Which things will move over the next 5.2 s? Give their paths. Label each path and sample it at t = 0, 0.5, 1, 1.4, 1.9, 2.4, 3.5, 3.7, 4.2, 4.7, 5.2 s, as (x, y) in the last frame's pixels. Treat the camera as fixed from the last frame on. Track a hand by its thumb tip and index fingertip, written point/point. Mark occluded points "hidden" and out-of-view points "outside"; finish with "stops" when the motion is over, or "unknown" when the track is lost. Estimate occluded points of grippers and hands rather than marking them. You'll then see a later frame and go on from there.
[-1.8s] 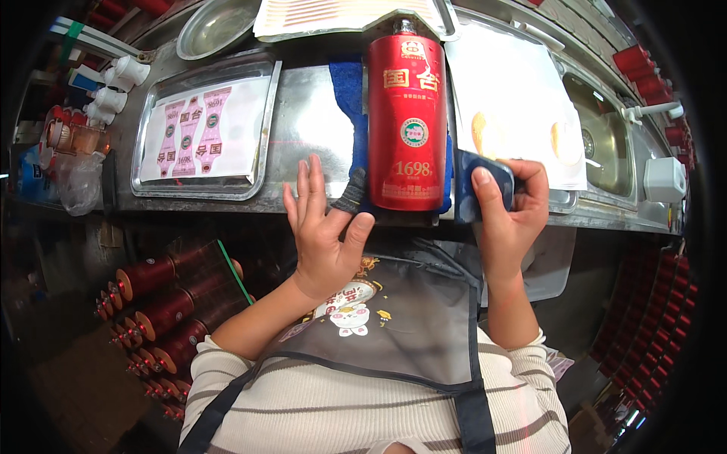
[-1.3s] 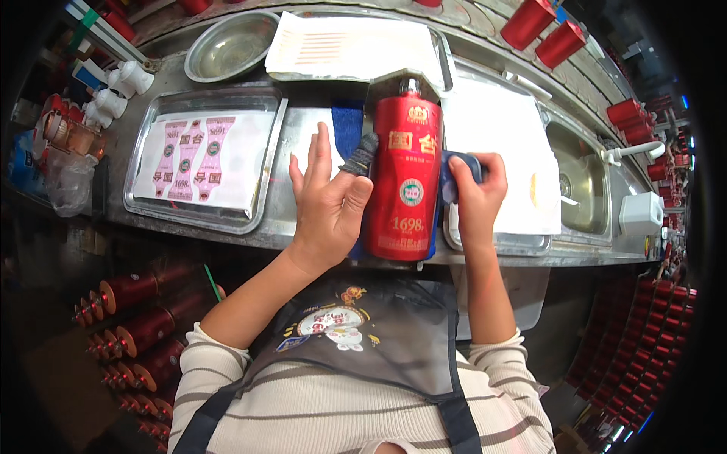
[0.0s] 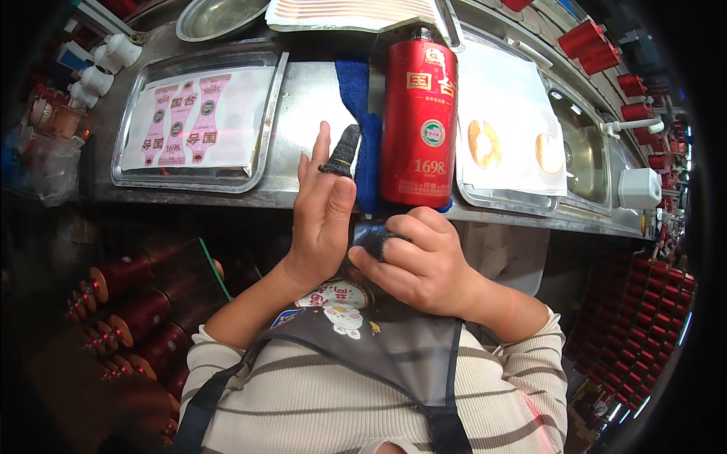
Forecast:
dark blue scraper card: (370, 242) (446, 221) (456, 138) (486, 79) (487, 128) (498, 133) (481, 240) (484, 244) (481, 244) (477, 243) (472, 239)
left hand: (343, 179)/(348, 197) (403, 240)/(399, 194) (404, 172)/(394, 149) (396, 106)/(373, 115) (280, 0)/(259, 8) outside (371, 193)/(347, 143) (368, 183)/(349, 141) (373, 181)/(355, 146) (375, 180)/(361, 155) (372, 177)/(358, 148)
right hand: (383, 248)/(367, 239) (440, 215)/(455, 203) (456, 120)/(471, 118) (469, 66)/(482, 73) (483, 119)/(492, 123) (502, 122)/(506, 112) (461, 207)/(466, 212) (459, 195)/(464, 201) (459, 192)/(462, 198) (456, 190)/(459, 197) (449, 188)/(452, 194)

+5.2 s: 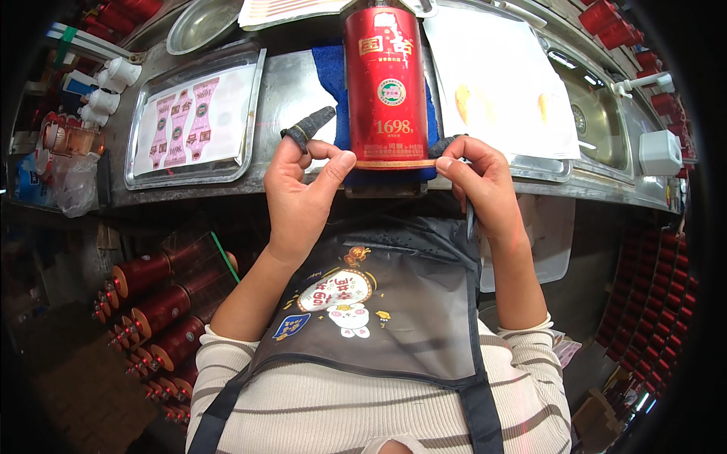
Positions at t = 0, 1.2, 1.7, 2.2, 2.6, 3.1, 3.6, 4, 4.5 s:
dark blue scraper card: (470, 216) hidden (449, 218) (447, 225) (451, 226) (452, 225) (450, 224) (448, 219) (462, 219)
thin gold decal strip: (395, 163) (397, 166) (396, 169) (393, 174) (411, 177) (412, 168) (400, 164) (394, 162) hidden
left hand: (349, 155)/(333, 128) (379, 161)/(351, 115) (374, 160)/(350, 120) (403, 172)/(370, 153) (356, 164)/(361, 147) (376, 213)/(365, 196) (375, 206)/(357, 202) (390, 212)/(368, 201) (419, 171)/(405, 157)
right hand: (438, 160)/(443, 168) (425, 154)/(428, 148) (425, 158)/(431, 148) (427, 168)/(444, 150) (433, 164)/(448, 149) (434, 161)/(449, 147) (426, 158)/(440, 146) (423, 158)/(437, 147) (443, 167)/(436, 149)

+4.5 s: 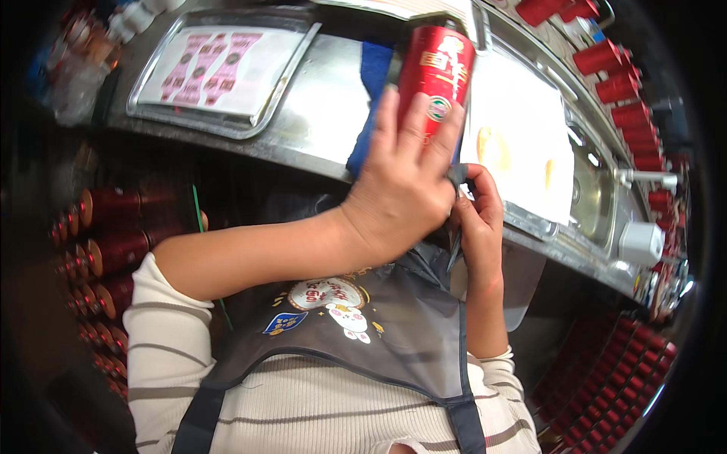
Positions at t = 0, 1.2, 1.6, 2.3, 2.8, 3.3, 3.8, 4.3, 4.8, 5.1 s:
red bottle with gold 1698 label: (432, 100) (431, 101) (429, 105) (428, 105) (427, 104) (422, 106) (423, 104) (417, 104) (421, 103) (415, 106)
dark blue scraper card: (454, 244) (466, 248) hidden hidden hidden (471, 253) (467, 254) (463, 258) (462, 254) (455, 253)
left hand: (434, 187)/(426, 169) (408, 195)/(424, 183) (391, 188)/(402, 134) (365, 198)/(371, 171) (395, 196)/(418, 183) (371, 200)/(372, 157) (398, 194)/(424, 182) (370, 197)/(374, 158) (406, 191)/(429, 178) (383, 194)/(390, 139)
right hand: (451, 191)/(450, 173) (444, 188)/(448, 194) (446, 198)/(450, 205) (458, 199)/(461, 206) (449, 195)/(452, 201) (451, 200)/(451, 205) (450, 189)/(450, 196) (449, 193)/(448, 199) (447, 188)/(446, 196) (444, 185)/(443, 190)

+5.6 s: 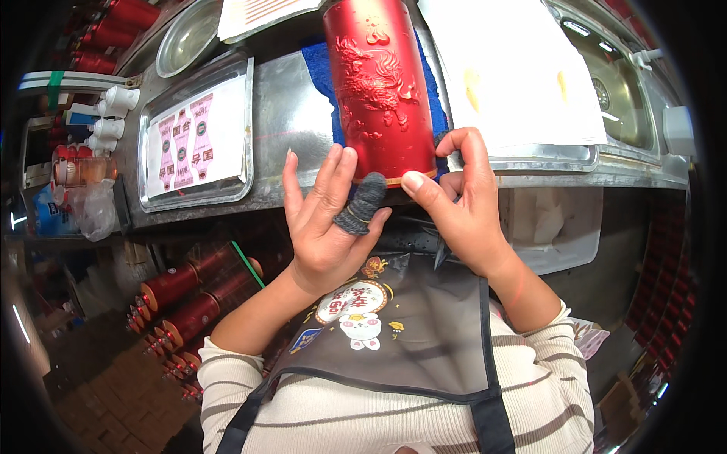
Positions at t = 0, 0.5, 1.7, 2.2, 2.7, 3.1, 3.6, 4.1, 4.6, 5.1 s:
red bottle with gold 1698 label: (381, 91) (380, 87) (369, 89) (370, 91) (364, 91) (365, 93) (371, 93) (368, 93) (370, 91) (382, 84)
dark blue scraper card: (442, 246) (456, 242) hidden (437, 235) (441, 245) (423, 251) hidden hidden hidden hidden
thin gold decal strip: (394, 182) (423, 176) (404, 179) (398, 178) (395, 168) (367, 181) (362, 183) (382, 181) (389, 176) (397, 170)
left hand: (378, 211)/(372, 186) (408, 186)/(397, 161) (359, 207)/(359, 181) (361, 204)/(375, 176) (382, 202)/(382, 164) (386, 179)/(333, 119) (371, 186)/(358, 119) (392, 177)/(346, 109) (380, 171)/(331, 118) (393, 166)/(343, 109)
right hand: (407, 176)/(440, 152) (442, 179)/(442, 154) (396, 181)/(413, 132) (424, 169)/(418, 135) (432, 179)/(430, 162) (413, 179)/(414, 158) (404, 225)/(390, 209) (430, 212)/(423, 204) (434, 209)/(429, 199) (414, 213)/(394, 202)

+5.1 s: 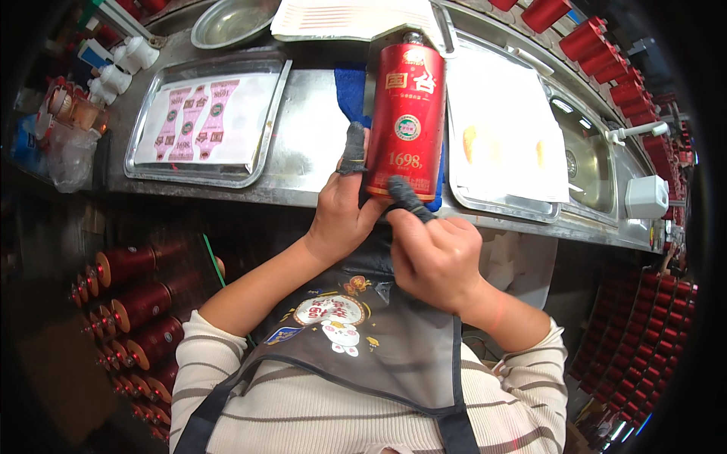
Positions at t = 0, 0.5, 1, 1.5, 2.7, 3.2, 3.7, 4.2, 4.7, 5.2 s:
red bottle with gold 1698 label: (407, 120) (404, 123) (419, 145) (167, 388) (206, 436) hidden hidden hidden hidden hidden
dark blue scraper card: hidden (450, 205) hidden hidden (472, 194) hidden hidden hidden hidden (450, 257)
thin gold decal strip: (395, 195) (401, 197) (432, 222) hidden hidden hidden hidden hidden hidden hidden
left hand: (390, 193)/(363, 132) (344, 84)/(348, 87) (389, 42)/(377, 48) (162, 389)/(162, 399) (165, 438)/(169, 439) (326, 135)/(322, 126) (347, 103)/(333, 94) (361, 97)/(351, 81) (361, 127)/(351, 101) (348, 139)/(336, 112)
right hand: (405, 233)/(394, 220) (436, 218)/(462, 170) (413, 229)/(449, 143) (300, 245)/(230, 194) (426, 140)/(420, 100) (415, 205)/(439, 150) (435, 209)/(451, 154) (443, 210)/(462, 154) (442, 207)/(462, 152) (439, 211)/(456, 156)

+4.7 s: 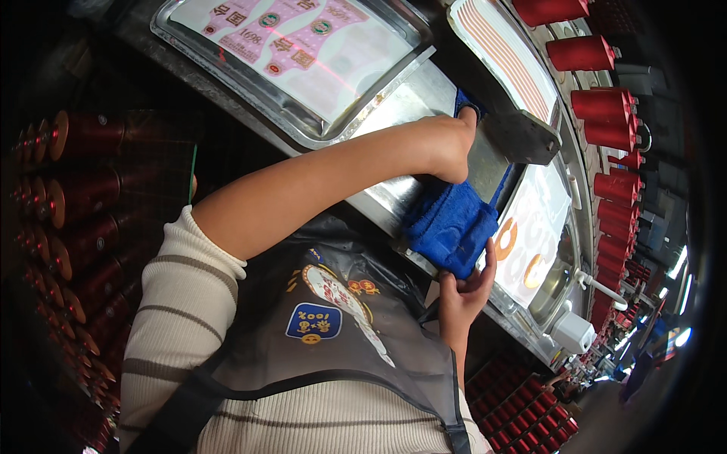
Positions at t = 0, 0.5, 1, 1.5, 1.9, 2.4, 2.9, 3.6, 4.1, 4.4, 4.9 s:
dark blue scraper card: hidden (427, 310) (468, 299) (484, 281) (496, 268) (508, 253) (530, 267) (565, 284) (548, 279) (550, 286) (529, 294)
plain red bottle: hidden hidden hidden outside outside (552, 8) (569, 1) (491, 47) (477, 31) (470, 34) (372, 48)
white sheet with gold ring decals: (532, 236) (532, 236) (532, 236) (532, 236) (532, 236) (532, 236) (532, 236) (532, 236) (531, 217) (529, 218) (516, 220)
left hand: (445, 161)/(451, 129) (429, 163)/(436, 130) (454, 168)/(457, 143) (436, 211)/(437, 185) (487, 153)/(497, 102) (572, 17)/outside unknown
right hand: (447, 269)/(492, 240) (443, 270)/(485, 238) (473, 254)/(503, 226) (428, 288)/(469, 225) (465, 266)/(491, 224) (528, 244)/(518, 231) (546, 237)/(535, 254) (575, 253)/(568, 258) (557, 246)/(548, 252) (561, 255)/(556, 251) (539, 265)/(545, 256)

